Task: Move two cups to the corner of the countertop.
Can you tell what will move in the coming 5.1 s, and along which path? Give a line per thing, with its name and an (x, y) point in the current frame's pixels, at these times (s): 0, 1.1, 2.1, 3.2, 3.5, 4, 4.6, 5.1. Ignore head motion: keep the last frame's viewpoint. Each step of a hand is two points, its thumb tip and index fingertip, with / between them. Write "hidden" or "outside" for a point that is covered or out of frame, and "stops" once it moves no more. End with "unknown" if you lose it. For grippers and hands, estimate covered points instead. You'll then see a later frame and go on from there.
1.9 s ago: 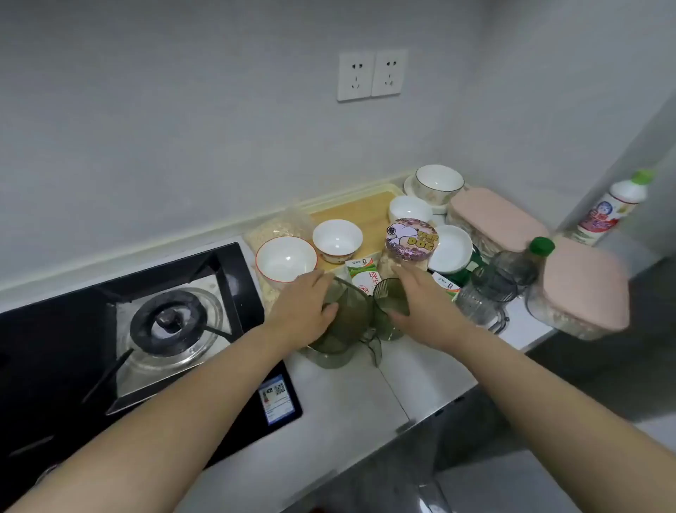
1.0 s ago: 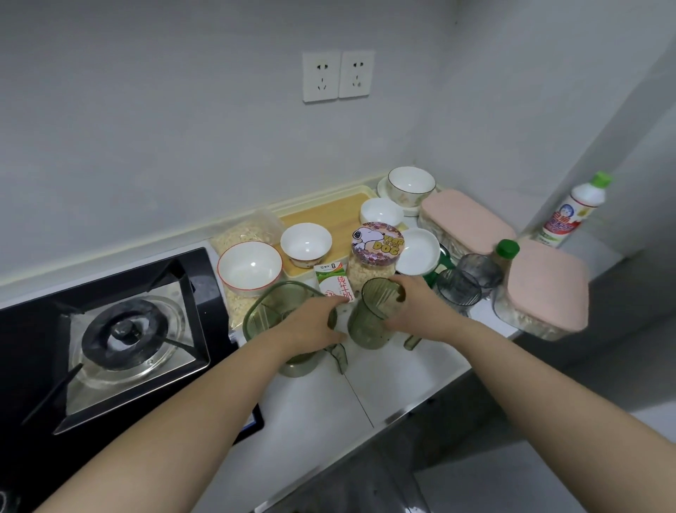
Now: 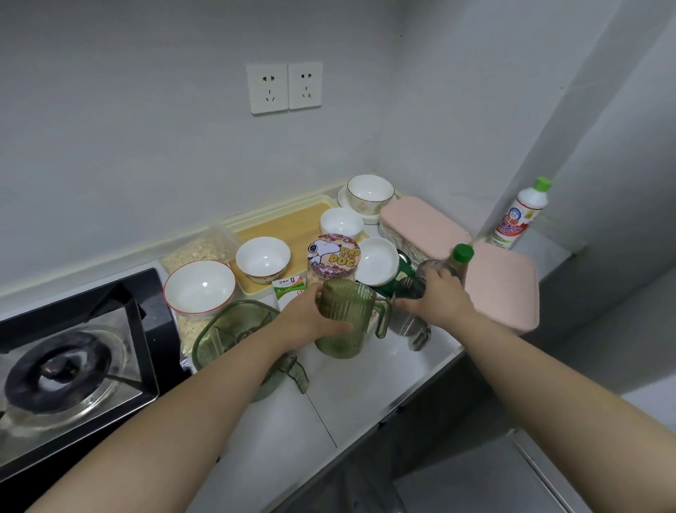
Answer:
green ribbed cup: (344, 317) (333, 313) outside hidden hidden hidden hidden hidden
gray ribbed cup: (407, 314) (400, 298) outside hidden hidden hidden hidden hidden
left hand: (356, 325)/(335, 287) (345, 318)/(312, 277) outside unknown
right hand: (392, 303)/(422, 273) (389, 298)/(413, 271) outside unknown

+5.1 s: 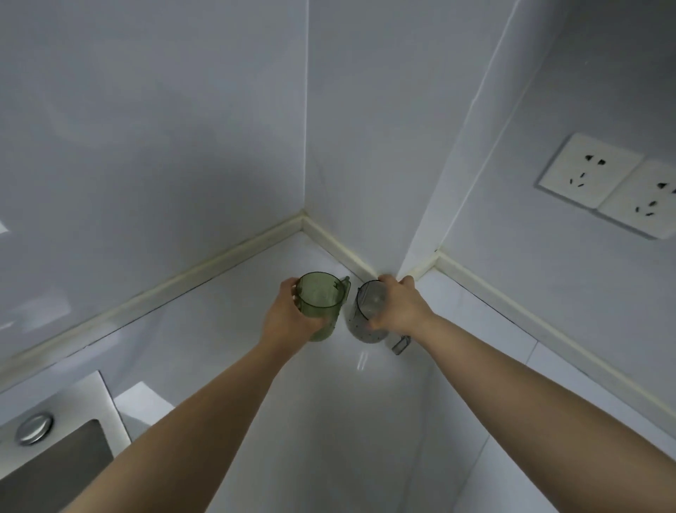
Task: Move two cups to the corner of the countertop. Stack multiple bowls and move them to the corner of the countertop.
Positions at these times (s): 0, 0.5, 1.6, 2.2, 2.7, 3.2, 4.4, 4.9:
green ribbed cup: (319, 304) (387, 314) (441, 278) (457, 281) (444, 293) (444, 293) hidden hidden
gray ribbed cup: (369, 311) (431, 318) (478, 301) (494, 306) (526, 342) (526, 342) hidden hidden
left hand: (332, 315)/(303, 279) (399, 332)/(374, 291) (449, 296)/(429, 262) (465, 294)/(457, 264) (623, 443)/(594, 362) outside unknown
right hand: (365, 325)/(379, 281) (424, 323)/(443, 287) (481, 312)/(490, 271) (499, 317)/(516, 276) outside outside unknown

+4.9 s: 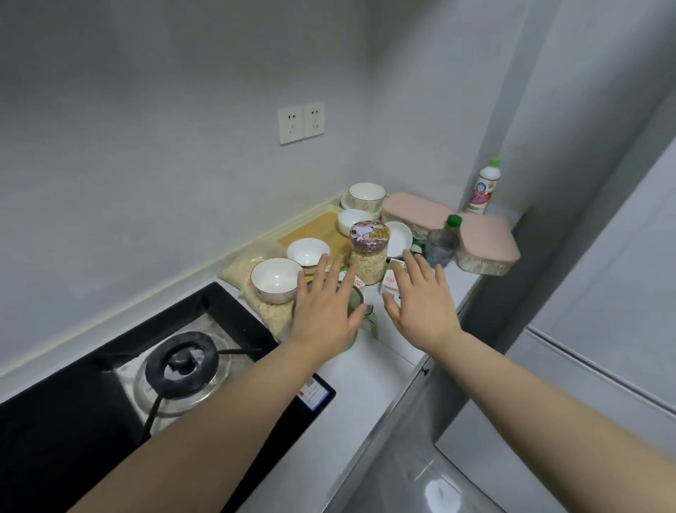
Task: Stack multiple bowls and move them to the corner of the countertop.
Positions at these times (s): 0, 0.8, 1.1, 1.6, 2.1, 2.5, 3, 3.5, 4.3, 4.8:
plain white bowl: (398, 239) (398, 239) (398, 239) (394, 232) (371, 208) (370, 222) (375, 232) stops
plain white bowl: (354, 220) (354, 220) (354, 220) (354, 220) (354, 220) (354, 220) (354, 220) (354, 220) (353, 201) (360, 164)
left hand: (365, 300)/(353, 258) (394, 235)/(378, 222) (378, 233)/(364, 215) (373, 231)/(362, 216) (351, 196)/(358, 197) (353, 213)/(356, 208) (341, 201)/(351, 213) (345, 215)/(340, 217) (344, 206)/(337, 202) (343, 171)/(338, 168)
right hand: (384, 292)/(396, 269) (413, 238)/(418, 221) (407, 230)/(412, 224) (408, 216)/(405, 217) (390, 197)/(383, 201) (389, 209)/(386, 212) (376, 191)/(383, 207) (373, 215)/(376, 222) (368, 202)/(366, 202) (379, 163)/(373, 160)

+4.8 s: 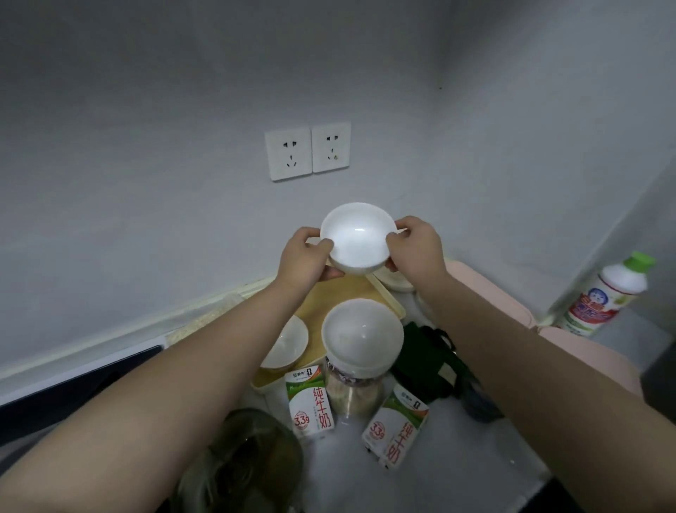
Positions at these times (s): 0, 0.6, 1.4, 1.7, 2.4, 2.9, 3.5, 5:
plain white bowl: (358, 238) (361, 315) (361, 327) (359, 343) stops
white bowl with brown pattern: (287, 343) (287, 343) (287, 343) (287, 343) (287, 343) (274, 342) (257, 309) (359, 314)
left hand: (328, 243)/(326, 235) (317, 312)/(308, 318) (325, 314)/(328, 315) (272, 306)/(286, 308) (221, 326)/(237, 320) (243, 336)/(250, 340) (223, 318)/(243, 306) (312, 291)/(322, 303)
right hand: (396, 237)/(389, 228) (409, 306)/(404, 318) (394, 311)/(396, 301) (359, 288)/(360, 262) (273, 330)/(306, 304) (294, 344)/(308, 326) (280, 320)/(294, 295) (404, 305)/(419, 311)

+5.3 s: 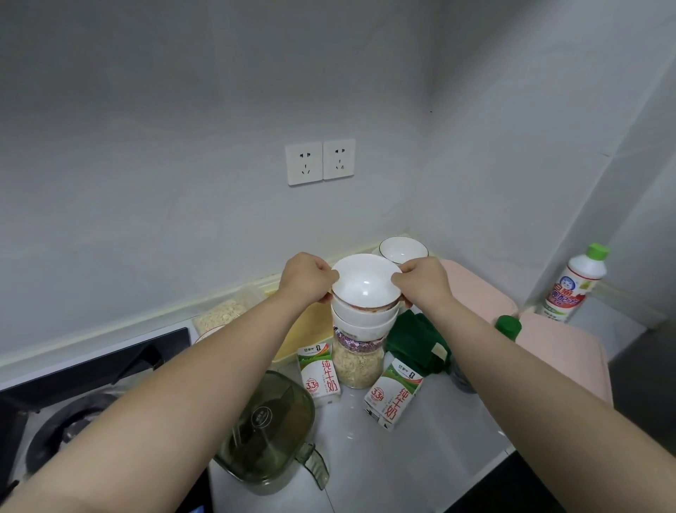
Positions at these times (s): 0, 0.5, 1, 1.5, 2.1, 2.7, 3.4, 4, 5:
plain white bowl: (362, 328) (362, 328) (362, 328) (362, 328) (362, 328) (362, 328) (362, 328) (362, 328) (366, 284)
plain white bowl: (364, 316) (364, 316) (364, 316) (364, 316) (364, 316) (364, 316) (364, 316) (364, 316) (366, 275)
white bowl with brown pattern: (365, 282) (368, 283) (359, 288) (359, 288) (359, 288) (359, 288) (359, 288) (359, 288) (367, 264)
red-rimmed white bowl: (208, 334) (208, 334) (208, 334) (208, 334) (226, 345) (239, 266) (359, 245) (365, 274) (371, 234)
left hand: (328, 276)/(334, 283) (335, 274)/(337, 292) (316, 273)/(321, 287) (224, 303)/(235, 306) (194, 353)/(210, 343) (216, 274)/(227, 256) (319, 241)/(331, 241) (334, 262)/(336, 267) (348, 229)/(354, 241)
right hand: (404, 284)/(407, 286) (396, 282)/(392, 296) (370, 263)/(369, 241) (267, 292)/(267, 278) (264, 345)/(263, 339) (294, 255)/(283, 242) (405, 244)/(389, 244) (410, 272)/(407, 280) (394, 250)/(389, 250)

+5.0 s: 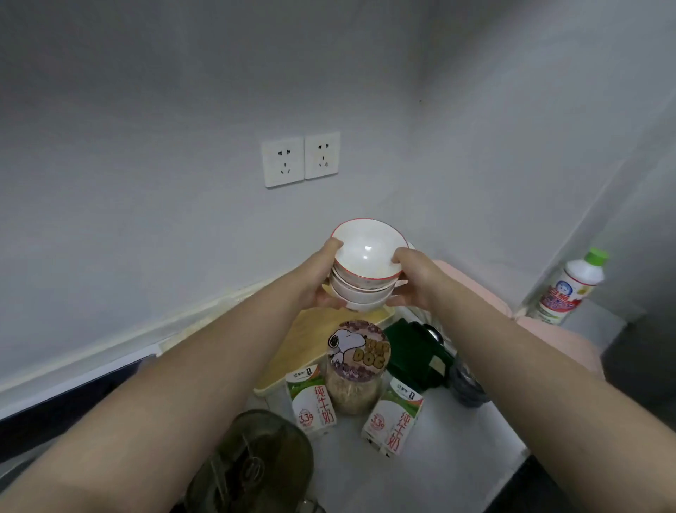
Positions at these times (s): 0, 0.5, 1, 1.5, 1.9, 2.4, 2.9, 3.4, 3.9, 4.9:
plain white bowl: (362, 303) (350, 315) (350, 314) (353, 308) (379, 255) (397, 264) stops
plain white bowl: (362, 294) (350, 307) (350, 307) (352, 302) (381, 250) (398, 259) stops
white bowl with brown pattern: (364, 283) (351, 297) (351, 298) (354, 294) (383, 245) (400, 252) (399, 253) stops
red-rimmed white bowl: (369, 251) (349, 282) (348, 283) (349, 277) (381, 225) (401, 234) (399, 235) stops
left hand: (341, 243)/(346, 254) (332, 270)/(335, 281) (331, 274)/(333, 286) (332, 270)/(331, 281) (366, 221)/(358, 230) (384, 228)/(377, 238) (378, 235)/(382, 240) (377, 237)/(379, 246) (358, 236)/(354, 254) (357, 256)/(361, 258)
right hand: (392, 264)/(384, 262) (365, 282)/(363, 286) (386, 258)/(387, 269) (369, 271)/(365, 275) (398, 223)/(395, 222) (416, 235)/(414, 236) (414, 238)/(410, 238) (414, 243)/(413, 248) (417, 227)/(421, 232) (399, 230)/(389, 245)

